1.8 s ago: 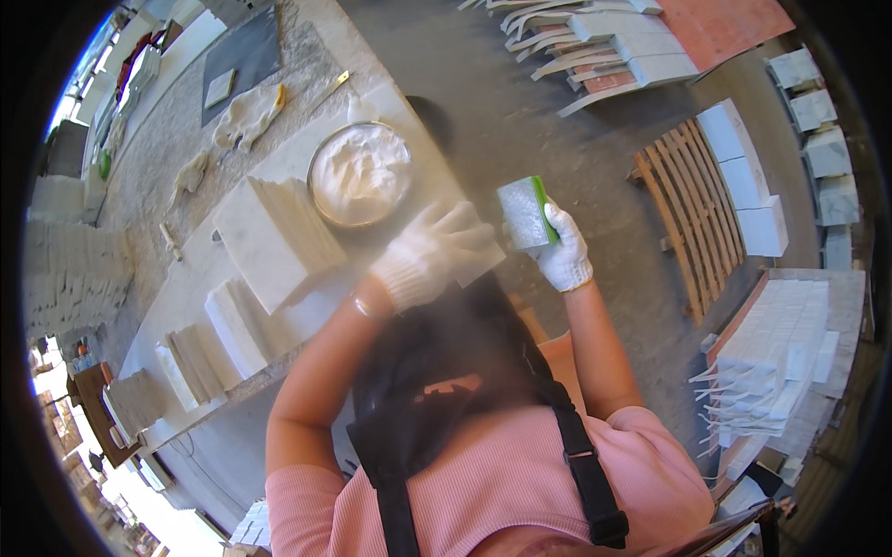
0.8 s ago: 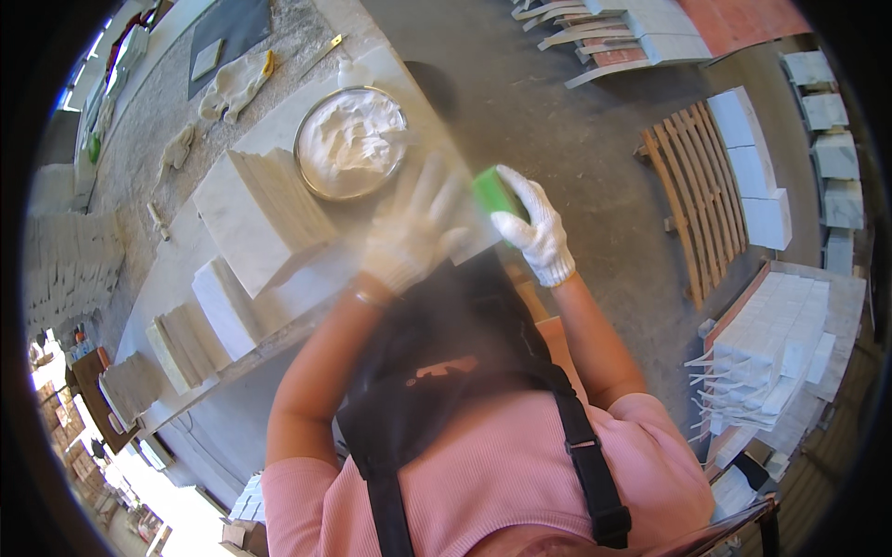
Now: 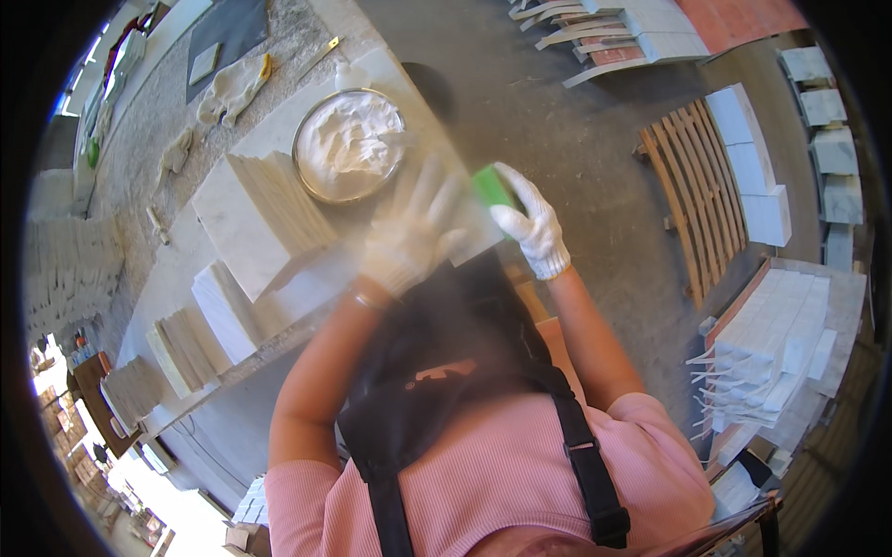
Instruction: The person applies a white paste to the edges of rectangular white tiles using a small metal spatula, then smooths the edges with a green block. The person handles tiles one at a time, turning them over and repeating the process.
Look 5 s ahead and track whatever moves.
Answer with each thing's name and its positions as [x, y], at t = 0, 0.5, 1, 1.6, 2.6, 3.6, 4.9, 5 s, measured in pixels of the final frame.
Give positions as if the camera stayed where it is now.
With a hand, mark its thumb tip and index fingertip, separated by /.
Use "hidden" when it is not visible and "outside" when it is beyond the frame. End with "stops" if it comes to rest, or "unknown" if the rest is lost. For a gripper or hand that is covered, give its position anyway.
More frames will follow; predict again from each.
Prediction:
green sanding block: [496, 196] [492, 191] [506, 206] [551, 212] [406, 212] stops
rectangular white marble tile: [466, 230] [466, 228] [467, 228] [463, 233] [415, 279] [444, 301] [438, 294] [445, 281]
left hand: [455, 235]/[453, 178] [456, 234]/[453, 179] [456, 235]/[452, 178] [449, 263]/[486, 199] [456, 314]/[399, 235] [449, 322]/[430, 277] [421, 297]/[430, 287] [412, 282]/[435, 278]
right hand: [497, 217]/[504, 168] [497, 212]/[500, 164] [502, 214]/[503, 171] [560, 213]/[557, 180] [462, 217]/[462, 168] [481, 296]/[470, 270] [516, 276]/[498, 243] [527, 273]/[500, 236]

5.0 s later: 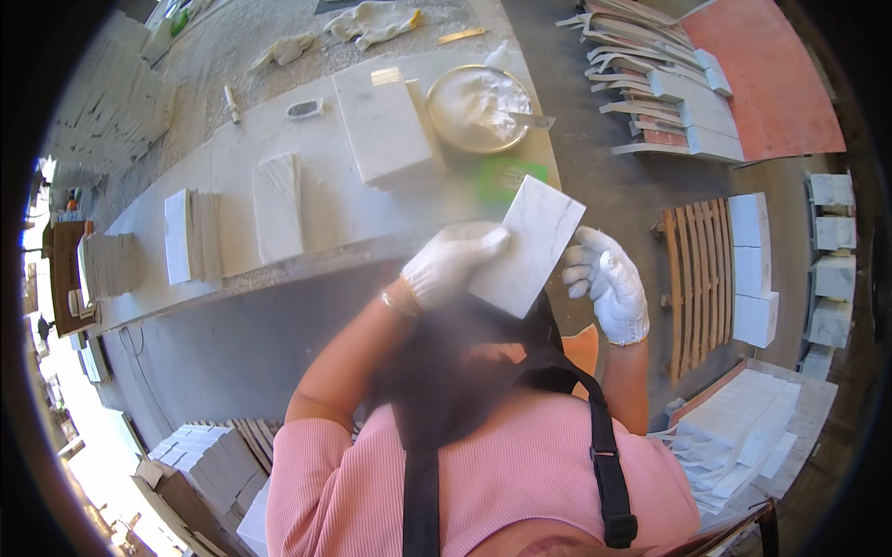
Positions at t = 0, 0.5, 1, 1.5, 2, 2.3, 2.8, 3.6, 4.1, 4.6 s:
rectangular white marble tile: [527, 246] [521, 242] [523, 237] [531, 245] [535, 309] [498, 301] [489, 257] [488, 258] [308, 265] [182, 221]
left hand: [503, 235]/[514, 244] [504, 253]/[515, 236] [490, 262]/[516, 251] [491, 282]/[518, 262] [498, 271]/[530, 193] [486, 278]/[491, 209] [468, 295]/[464, 268] [474, 283]/[472, 265] [313, 276]/[317, 255] [240, 203]/[228, 191]
right hand: [601, 255]/[577, 228] [565, 236]/[557, 207] [573, 226]/[569, 194] [570, 228]/[562, 200] [540, 260]/[516, 233] [523, 255]/[498, 226] [514, 254]/[506, 219] [513, 257]/[505, 228] [544, 216]/[531, 204] [504, 239]/[490, 225]

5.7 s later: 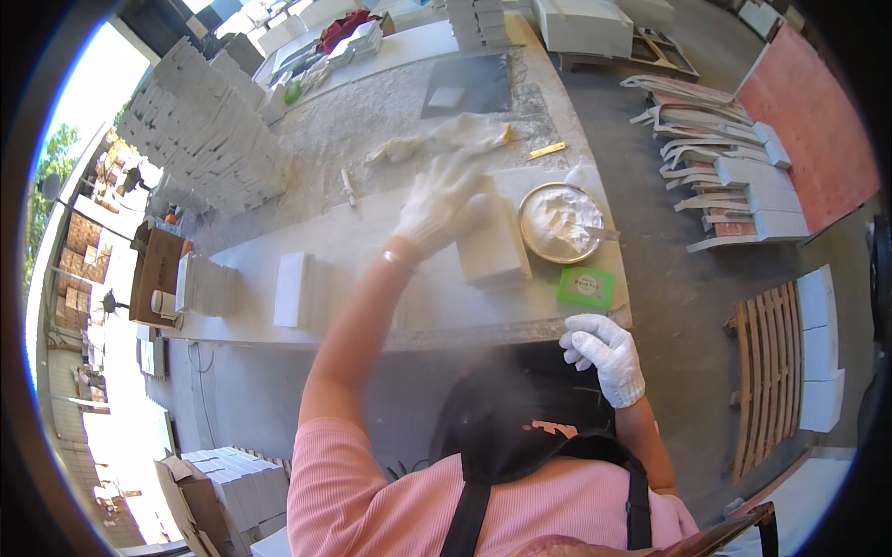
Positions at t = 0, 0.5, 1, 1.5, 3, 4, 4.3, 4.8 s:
rectangular white marble tile: [481, 223] [493, 239] [497, 239] [503, 275] [536, 333] [543, 348] [550, 349] [566, 304]
left hand: [484, 201]/[478, 161] [497, 340]/[514, 303] [467, 302]/[468, 279] [461, 324]/[476, 315] [495, 311]/[500, 296] [512, 351]/[505, 319] [546, 336]/[542, 330] [560, 294]/[556, 288]
right hand: [577, 336]/[570, 325] [567, 311]/[562, 296] [546, 281]/[537, 259] [560, 289]/[537, 290] [577, 368]/[570, 353] [565, 342]/[574, 297] [569, 336]/[576, 292] [605, 243]/[613, 218]

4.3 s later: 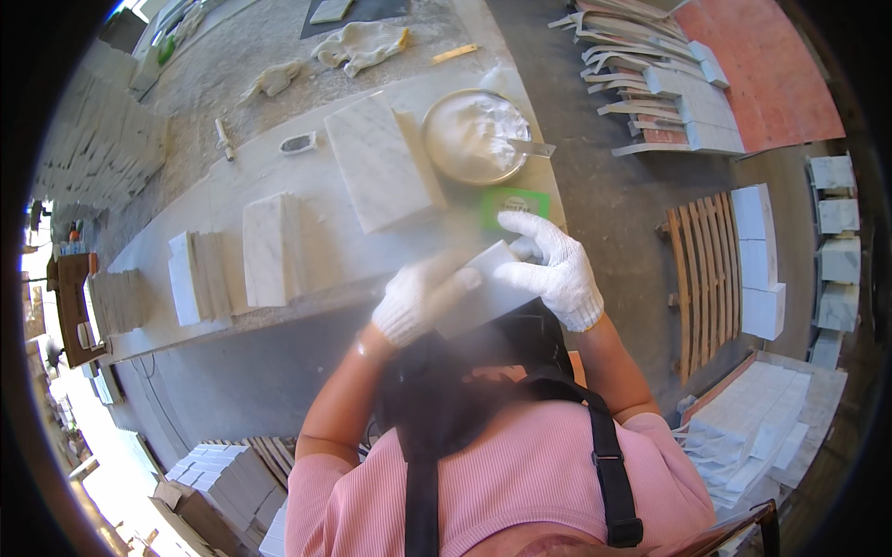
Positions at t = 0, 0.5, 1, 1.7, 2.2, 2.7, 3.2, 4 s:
rectangular white marble tile: [481, 290] [492, 234] [502, 221] [503, 216] stops
small metal spatula: [531, 148] [531, 148] [524, 137] [512, 143] [519, 150] [512, 141] [505, 142] [512, 141]
left hand: [474, 275]/[467, 265] [484, 223]/[477, 214] [494, 211]/[487, 203] stops
right hand: [501, 274]/[503, 219] [535, 159]/[543, 129] [548, 139]/[538, 129] [537, 140]/[525, 133] [551, 153]/[536, 139] [545, 148]/[534, 132] [521, 140]/[511, 133] [548, 148]/[536, 131]

